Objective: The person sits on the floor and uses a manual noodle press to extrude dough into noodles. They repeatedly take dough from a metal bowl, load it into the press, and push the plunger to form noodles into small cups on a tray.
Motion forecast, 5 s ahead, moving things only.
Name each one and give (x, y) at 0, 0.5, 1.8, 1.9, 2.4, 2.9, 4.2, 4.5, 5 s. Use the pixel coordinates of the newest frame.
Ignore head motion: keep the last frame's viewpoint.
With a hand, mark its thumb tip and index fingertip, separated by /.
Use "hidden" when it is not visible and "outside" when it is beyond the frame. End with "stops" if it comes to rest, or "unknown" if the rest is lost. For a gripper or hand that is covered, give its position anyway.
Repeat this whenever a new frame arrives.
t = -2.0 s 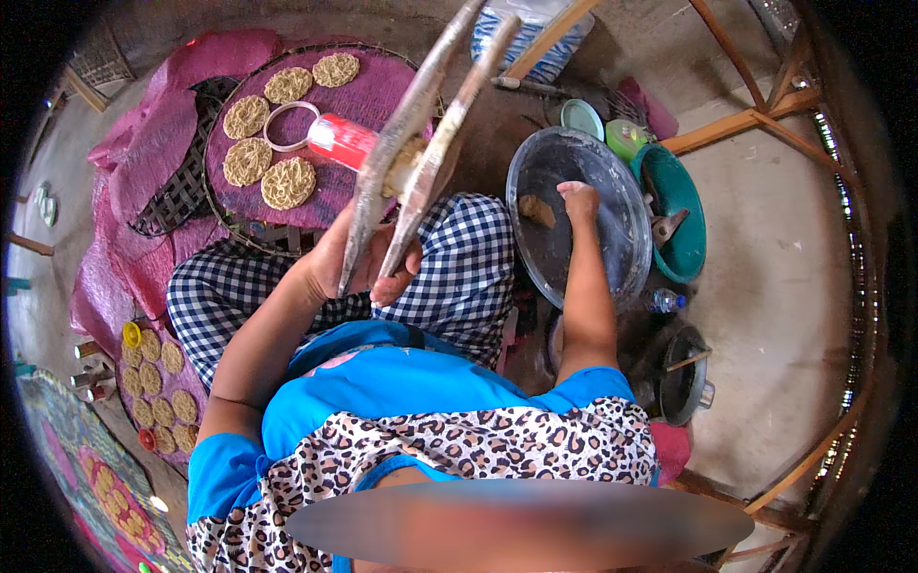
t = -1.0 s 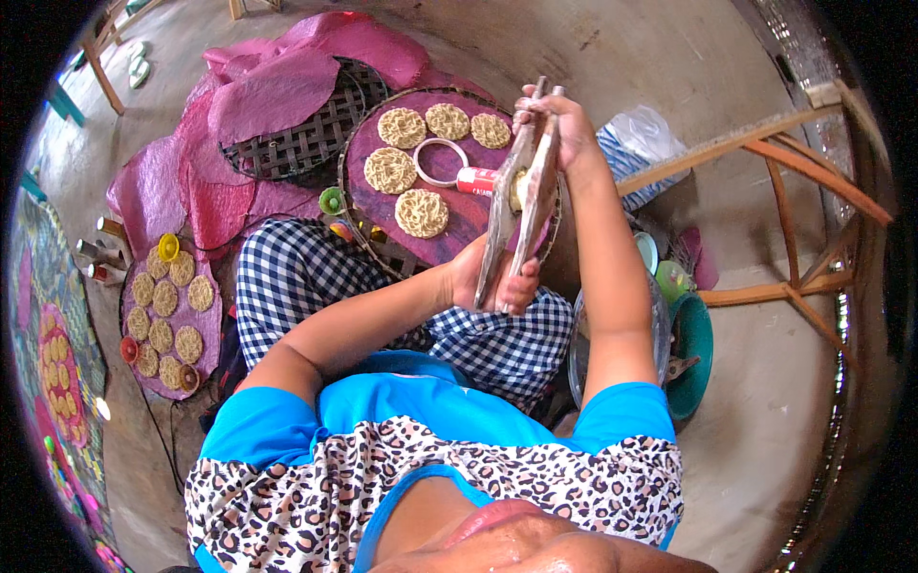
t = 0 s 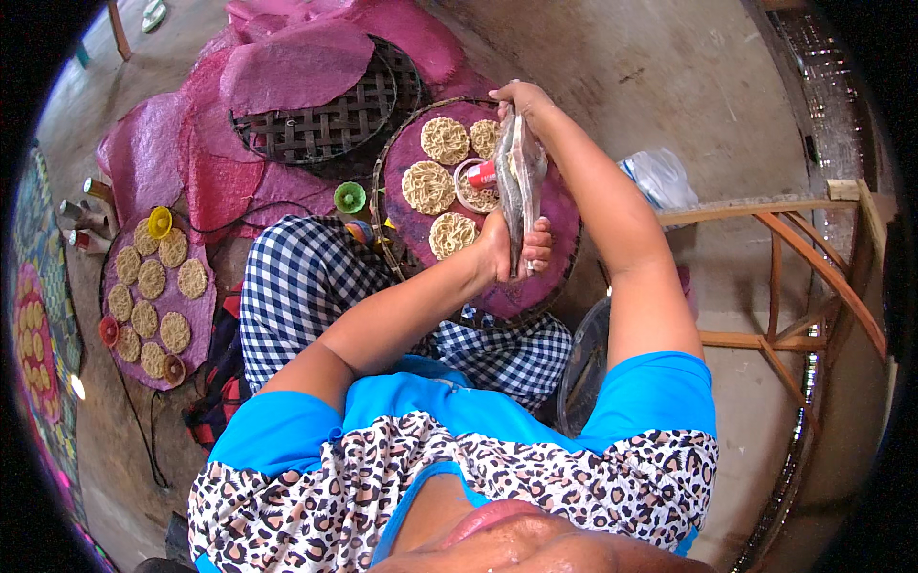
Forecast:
wooden noodle press body with red barrel: (506, 178) (517, 170) (551, 254) (554, 237) (539, 237) (549, 232) (569, 137) (546, 127) (548, 241)
wooden press plunger with white piston: (531, 175) (539, 159) (568, 267) (567, 245) (582, 226) (594, 237) (556, 261) (565, 242) (598, 246)
left hand: (527, 207)/(533, 223) (543, 207)/(535, 227) (550, 260)/(555, 241) (553, 240)/(557, 219) (546, 240)/(553, 222) (559, 235)/(564, 218) (596, 157)/(595, 154) (578, 141)/(577, 133) (589, 223)/(583, 227)
right hand: (490, 94)/(500, 100) (532, 133)/(503, 138) (629, 214)/(596, 198) (624, 230)/(595, 210) (558, 282)/(559, 260) (577, 287)/(562, 265) (561, 275)/(584, 244) (559, 268)/(573, 245) (568, 197)/(564, 194)

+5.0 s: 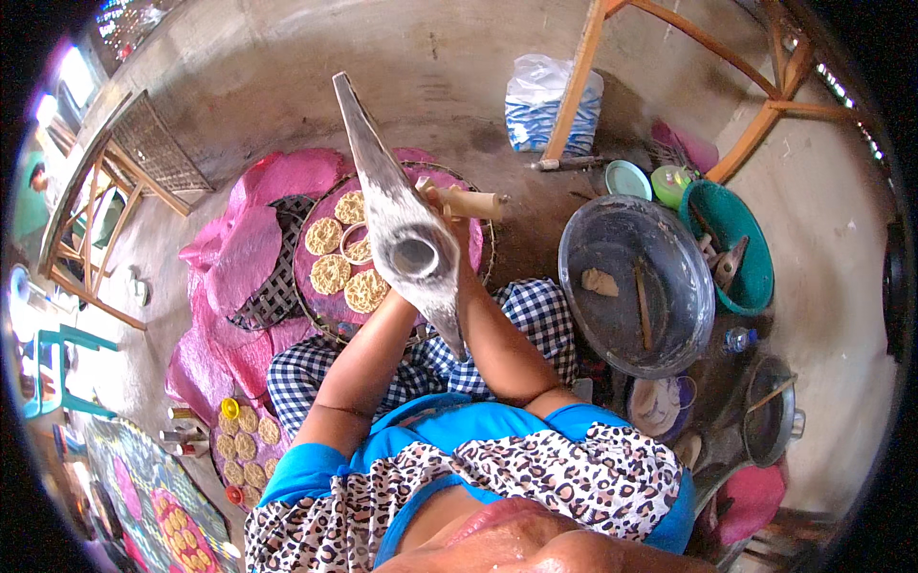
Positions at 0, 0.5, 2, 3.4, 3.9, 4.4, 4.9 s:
wooden noodle press body with red barrel: (410, 244) (316, 217) (327, 276) (348, 241) (380, 258) (389, 202) (369, 225)
wooden press plunger with white piston: (462, 203) (413, 189) hidden (454, 262) (396, 256) (426, 198) (384, 207)
piece of pale dough: hidden (450, 246) (329, 257) (365, 253) hidden hidden hidden
left hand: (427, 199)/(434, 204) (353, 183)/(354, 176) (340, 274)/(328, 241) (371, 259)/(357, 229) (379, 278)/(377, 262) (397, 239)/(454, 257) (388, 239)/(405, 247)
right hand: (416, 193)/(428, 189) (454, 223)/(441, 225) (340, 321)/(322, 229) (462, 202)/(452, 184) (366, 244)/(396, 173) (391, 108)/(373, 116) (336, 174)/(348, 175)

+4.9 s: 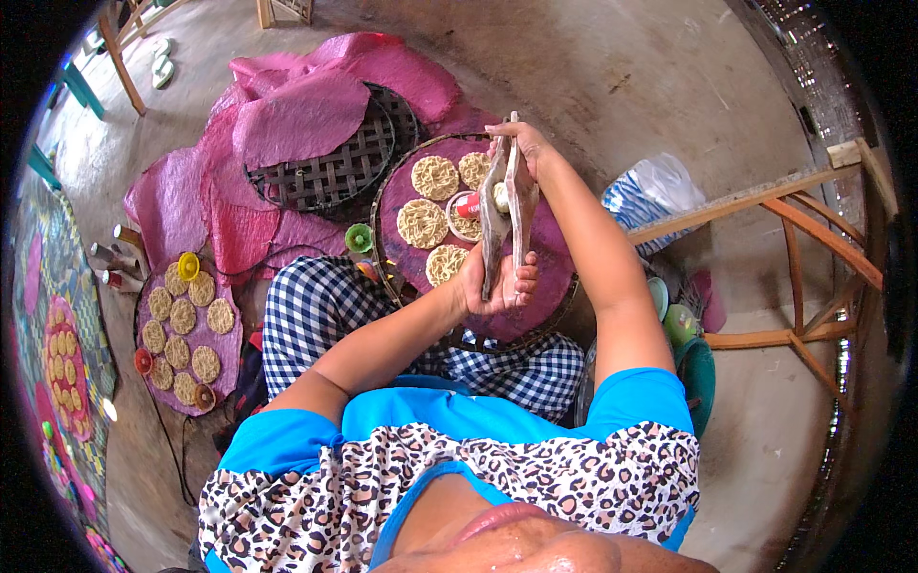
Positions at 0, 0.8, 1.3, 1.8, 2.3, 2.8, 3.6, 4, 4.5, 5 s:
wooden noodle press body with red barrel: (491, 203) (518, 220) (513, 226) (479, 180) (278, 137) (283, 147) (297, 155) (295, 158) (356, 141) (553, 334)
wooden press plunger with white piston: (518, 201) (538, 219) (529, 225) (498, 176) (288, 132) (292, 141) (309, 143) (310, 144) (376, 132) (568, 351)
white plastic ring mold: (468, 216) (468, 216) (468, 216) (468, 216) (468, 216) (472, 217) (475, 216) (505, 224) (503, 293) (426, 254)
left hand: (502, 232)/(525, 259) (534, 260)/(540, 279) (527, 266)/(538, 288) (510, 241)/(501, 254) (319, 170)/(316, 184) (319, 175)/(318, 190) (330, 179)/(331, 192) (329, 179)/(331, 192) (381, 191)/(385, 214) (505, 349)/(512, 377)
right hand: (488, 128)/(495, 137) (511, 150)/(520, 156) (502, 151)/(511, 158) (528, 177)/(491, 179) (468, 255)/(483, 221) (460, 234)/(508, 187) (459, 235)/(519, 183) (488, 240)/(548, 192) (486, 315)/(541, 256) (664, 316)/(622, 281)

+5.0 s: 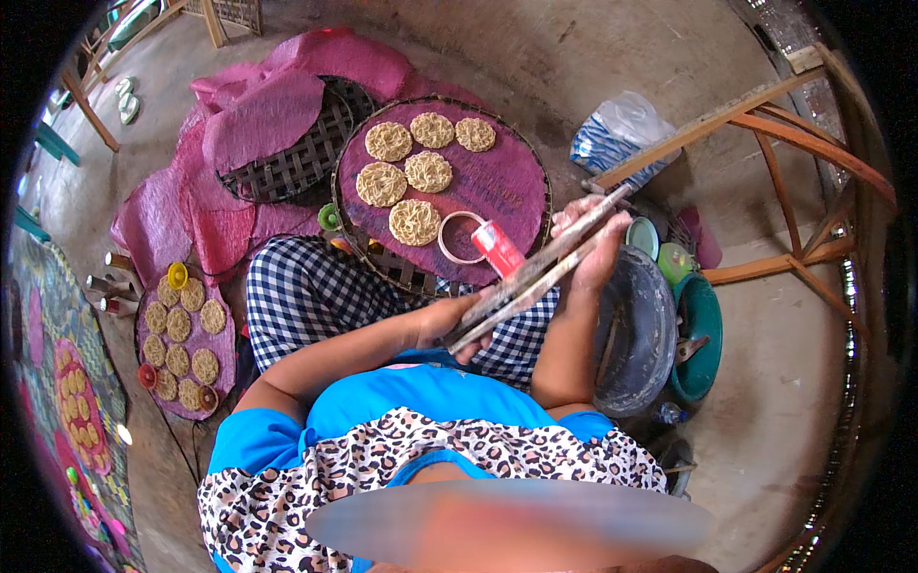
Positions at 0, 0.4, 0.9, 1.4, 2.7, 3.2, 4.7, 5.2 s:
wooden noodle press body with red barrel: (525, 269) (611, 288) (602, 287) (606, 293) (493, 186) (466, 210) (454, 132) (178, 166)
wooden press plunger with white piston: (544, 285) (619, 307) (612, 307) (613, 312) (520, 192) (499, 186) (468, 262) (269, 266)
left hand: (482, 295)/(495, 325) (385, 269)/(371, 251) (358, 139)/(328, 118) unknown
right hand: (633, 229)/(586, 205) (665, 266)/(665, 260) (646, 274)/(647, 262) (659, 286)/(656, 272) (557, 202)/(542, 166) (509, 249)/(498, 242) (492, 301)/(473, 276) (580, 295)/(580, 288)

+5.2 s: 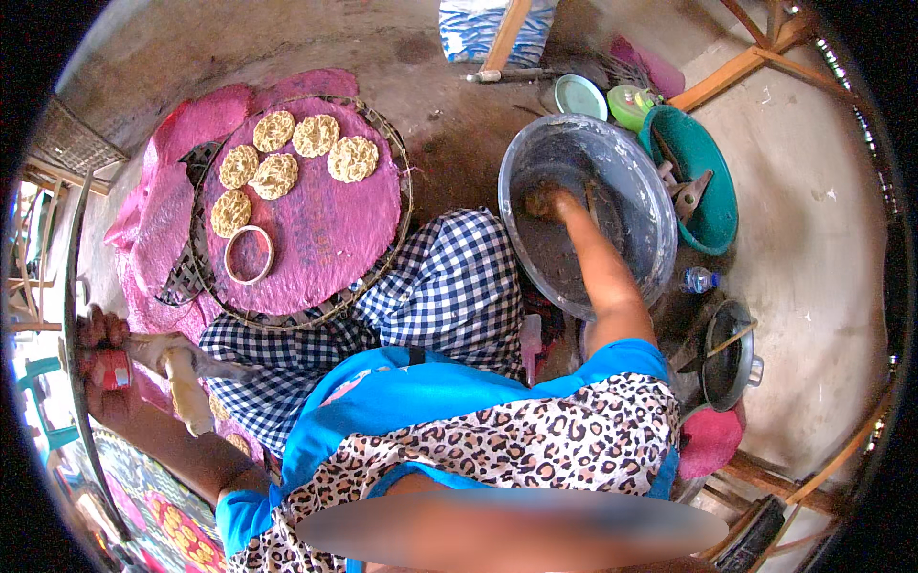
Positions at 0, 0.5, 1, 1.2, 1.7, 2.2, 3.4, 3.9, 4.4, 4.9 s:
wooden noodle press body with red barrel: (86, 365) (90, 378) (133, 339) (161, 326) (168, 331) (166, 337) (175, 326) (218, 297) (215, 299) (225, 291)
wooden press plunger with white piston: (179, 375) (176, 387) (203, 370) (214, 377) (224, 392) (222, 398) (231, 389) (238, 364) stops
piece of pale dough: (541, 203) (569, 167) (480, 156) (405, 162) (380, 176) (380, 170) (350, 184) (155, 287) (177, 313) (220, 269)
left hand: (88, 367)/(87, 324) (106, 374)/(96, 348) (150, 323)/(134, 311) (180, 300)/(163, 282) (182, 316)/(160, 289) (179, 322)/(159, 296) (188, 315)/(165, 284) (227, 284)/(198, 257) (217, 287)/(197, 255) (227, 286)/(209, 256)
right hand: (537, 192)/(537, 183) (573, 162)/(570, 155) (470, 155)/(468, 128) (397, 161)/(392, 127) (369, 155)/(374, 144) (373, 162)/(366, 130) (348, 189)/(339, 146) (159, 303)/(138, 214) (216, 375)/(178, 283) (229, 362)/(187, 268)

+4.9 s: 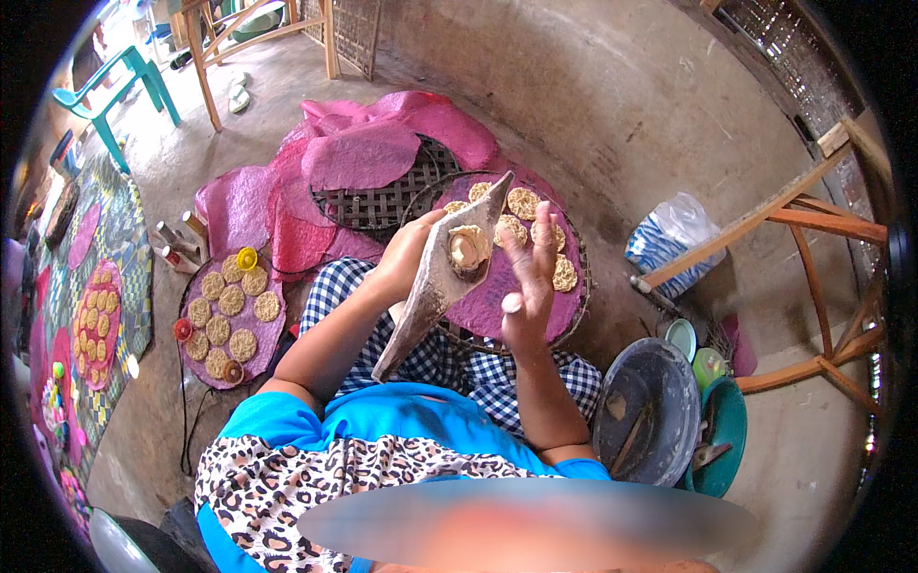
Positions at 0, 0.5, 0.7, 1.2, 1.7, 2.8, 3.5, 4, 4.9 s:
wooden noodle press body with red barrel: (450, 264) (451, 273) (454, 273) (457, 270) (465, 267) (495, 235) (558, 253) (508, 257) (483, 262)
wooden press plunger with white piston: (399, 311) (403, 318) (402, 318) (403, 313) (415, 316) (543, 295) (593, 314) (564, 260) (518, 242)
left hand: (461, 264)/(462, 232) (466, 273)/(466, 247) (464, 270)/(466, 246) (466, 267)/(467, 240) (471, 269)/(473, 232) (481, 267)/(494, 245) (517, 266)/(508, 228) (499, 280)/(569, 341) (480, 273)/(530, 292)
right hand: (498, 314)/(485, 231) (497, 303)/(474, 233) (495, 322)/(478, 241) (473, 351)/(468, 258) (495, 338)/(489, 255) (554, 276)/(587, 241) (668, 226)/(659, 159) (570, 167)/(550, 143) (494, 159)/(500, 194)

